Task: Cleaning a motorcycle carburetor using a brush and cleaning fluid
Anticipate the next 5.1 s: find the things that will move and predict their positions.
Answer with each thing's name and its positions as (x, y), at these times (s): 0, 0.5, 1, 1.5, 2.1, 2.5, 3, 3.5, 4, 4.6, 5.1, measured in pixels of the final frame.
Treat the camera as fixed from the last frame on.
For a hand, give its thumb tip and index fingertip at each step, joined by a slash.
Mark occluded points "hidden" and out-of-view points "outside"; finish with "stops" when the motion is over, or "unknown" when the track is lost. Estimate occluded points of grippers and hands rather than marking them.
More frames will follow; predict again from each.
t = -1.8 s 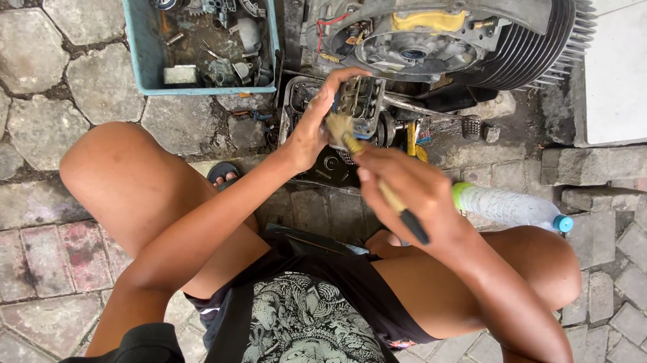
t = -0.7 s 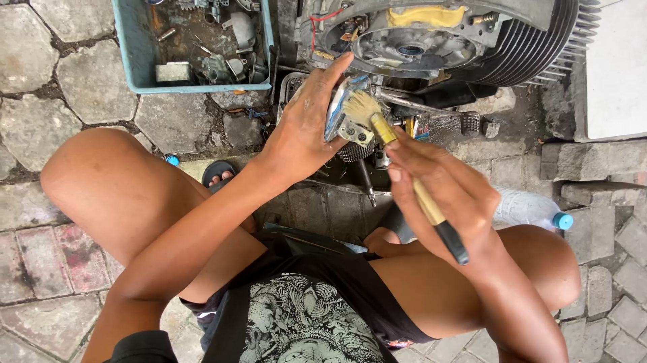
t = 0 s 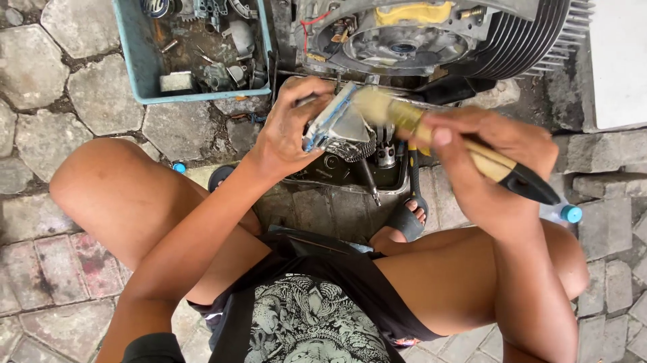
wooden-handled paintbrush: (460, 149) (474, 173) (477, 172) (440, 173) (428, 193) (450, 180) (423, 173) (416, 163) (433, 159) (357, 189) (359, 211)
metal reed valve intake with blue gasket: (336, 119) (343, 137) (343, 138) (331, 120) (333, 125) (341, 131) (342, 137) (336, 134) (328, 114) (305, 89) (304, 87)
left hand: (331, 141)/(335, 101) (351, 150)/(337, 113) (341, 142)/(338, 115) (350, 146)/(325, 97) (349, 168)/(345, 96) (357, 169)/(363, 125) (356, 174)/(356, 149) (349, 169)/(344, 140) (343, 139)/(341, 135) (339, 109)/(311, 76) (337, 111)/(305, 80)
right hand: (438, 132)/(431, 120) (448, 151)/(436, 149) (457, 154)/(449, 146) (421, 175)/(413, 167) (406, 188)/(409, 190) (427, 171)/(428, 181) (400, 168)/(396, 156) (394, 165)/(394, 151) (411, 151)/(406, 139) (344, 191)/(340, 175) (340, 214)/(333, 197)

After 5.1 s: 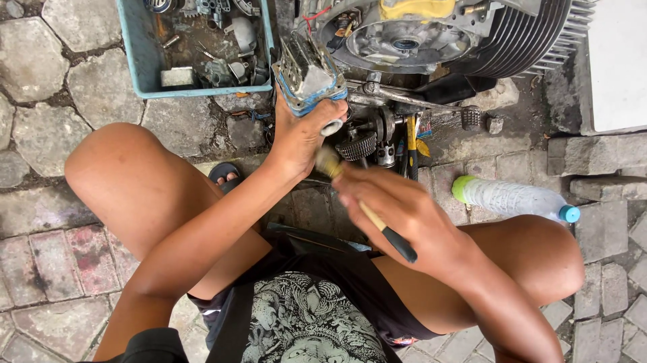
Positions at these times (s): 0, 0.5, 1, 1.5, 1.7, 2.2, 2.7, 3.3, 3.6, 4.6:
wooden-handled paintbrush: (364, 204) (379, 178) (452, 171) (429, 181) (418, 176) (421, 176) (405, 177) (401, 163) (389, 173) (429, 171)
metal reed valve intake with blue gasket: (309, 83) (311, 82) (334, 122) (334, 99) (337, 94) (339, 85) (340, 76) (329, 73) (326, 72) (315, 86)
left hand: (342, 107)/(311, 75) (324, 96)/(332, 103) (318, 151)/(363, 147) (302, 84)/(356, 103) (300, 74)/(374, 83) (296, 63)/(381, 77) (300, 61)/(379, 72) (282, 50)/(370, 72) (280, 51)/(356, 83) (263, 65)/(356, 80)
right hand: (346, 206)/(339, 190) (365, 183)/(365, 163) (436, 166)/(430, 163) (413, 181)/(404, 181) (402, 177)/(397, 173) (404, 174)/(395, 167) (394, 179)/(385, 167) (378, 174)/(368, 161) (365, 181)/(366, 170) (415, 180)/(412, 172)

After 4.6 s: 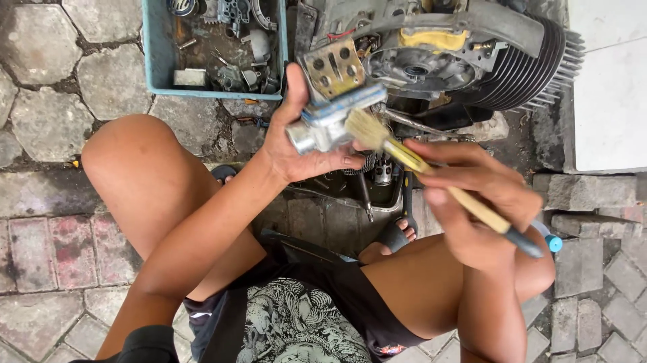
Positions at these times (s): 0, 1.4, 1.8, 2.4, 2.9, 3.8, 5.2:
wooden-handled paintbrush: (440, 182) (282, 141) (273, 82) (274, 74) (249, 32) (273, 51) (260, 45)
metal reed valve intake with blue gasket: (337, 97) (88, 21) (208, 73) (222, 68) (204, 70) (205, 64) (199, 57)
left hand: (292, 72)/(375, 95) (108, 58)/(114, 10) (217, 95)/(205, 71) (225, 89)/(219, 60) (209, 53)/(209, 67) (202, 52)/(205, 60) (213, 75)/(212, 56)
right hand: (426, 189)/(423, 181) (258, 141)/(263, 144) (254, 63)/(254, 74) (257, 44)/(257, 52) (230, 20)/(231, 29) (256, 30)/(256, 37) (240, 24)/(241, 31)

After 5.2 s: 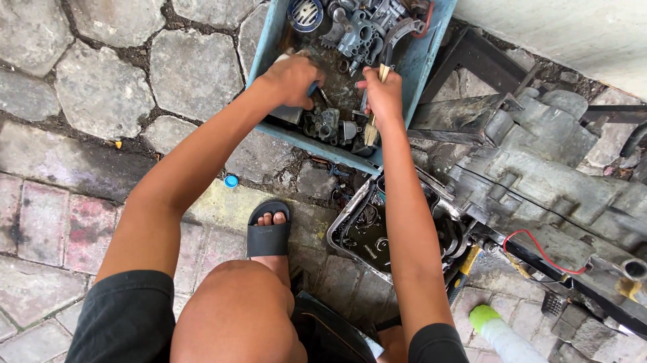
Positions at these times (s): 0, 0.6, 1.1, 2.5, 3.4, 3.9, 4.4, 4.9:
wooden-handled paintbrush: (378, 99) (364, 62) (385, 56) outside outside outside outside outside
metal reed valve intake with blue gasket: (306, 89) (310, 74) stops
grey carburetor body: (357, 36) (357, 36) (357, 36) (506, 194) outside (521, 340) (521, 347) (524, 355)
left hand: (312, 112)/(317, 87) (317, 35)/(303, 24) (336, 51)/(315, 25) (513, 185)/(521, 155) (519, 346)/(591, 327) (510, 324)/(566, 299) (518, 304)/(552, 308) (512, 305)/(551, 320)
right hand: (367, 69)/(363, 74) (350, 32)/(347, 43) (371, 48)/(378, 47) outside outside outside outside outside

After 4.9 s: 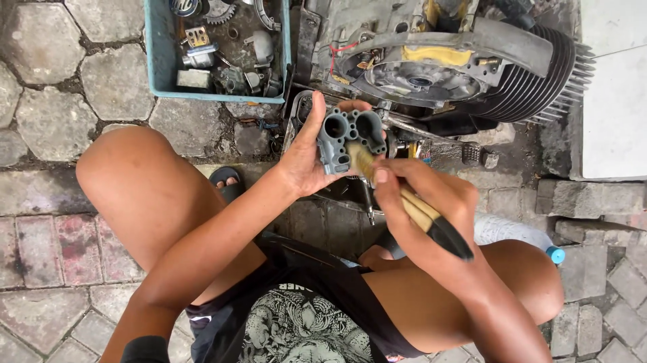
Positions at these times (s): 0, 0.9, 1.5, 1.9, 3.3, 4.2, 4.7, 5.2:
wooden-handled paintbrush: (407, 200) (377, 211) (408, 208) (399, 216) (377, 191) (408, 213) (410, 212) (398, 203)
grey carburetor body: (350, 138) (341, 135) (340, 133) (345, 134) (331, 120) (349, 145) (347, 141) (324, 118)
left hand: (315, 96)/(368, 107) (325, 101)/(358, 101) (317, 91)/(358, 102) (327, 93)/(366, 110) (286, 90)/(328, 94) (325, 106)/(357, 118) (342, 112)/(343, 108) (317, 99)/(328, 93)
right hand: (384, 168)/(373, 172) (361, 189)/(350, 188) (383, 182)/(369, 183) (374, 197)/(367, 189) (357, 182)/(363, 163) (386, 201)/(382, 188) (386, 202)/(383, 192) (383, 198)/(382, 181)

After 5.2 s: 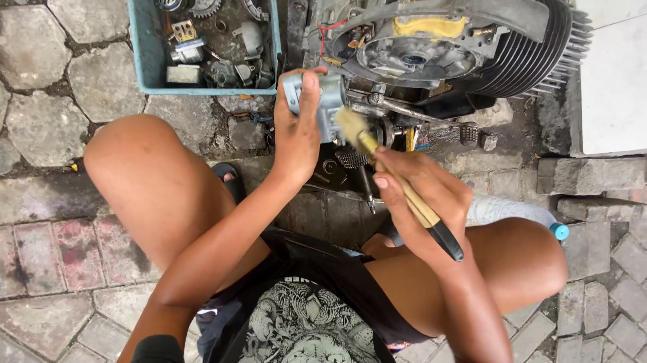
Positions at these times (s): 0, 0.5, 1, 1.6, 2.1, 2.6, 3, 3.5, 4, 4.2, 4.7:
wooden-handled paintbrush: (398, 184) (385, 162) (391, 154) (368, 185) (359, 195) (368, 215) (374, 213) (383, 207) (387, 212) (383, 206) (445, 227)
grey carburetor body: (317, 103) (332, 99) (322, 91) (325, 91) (328, 100) (330, 127) (337, 131) (338, 133) (345, 138) (347, 141) (342, 158)
left hand: (309, 82)/(321, 77) (300, 74)/(325, 73) (282, 63)/(320, 60) (277, 68)/(332, 66) (284, 71)/(340, 77) (301, 100)/(334, 93) (309, 103)/(338, 100) (315, 102)/(340, 102) (329, 99)/(355, 107) (336, 103)/(357, 112) (330, 125)/(367, 131)
right hand: (382, 179)/(381, 161) (375, 157)/(369, 142) (381, 156)/(371, 140) (351, 176)/(339, 166) (342, 188)/(334, 181) (356, 190)/(349, 185) (368, 192)/(363, 185) (373, 189)/(369, 173) (377, 191)/(372, 178) (364, 193)/(363, 184) (440, 197)/(438, 201)

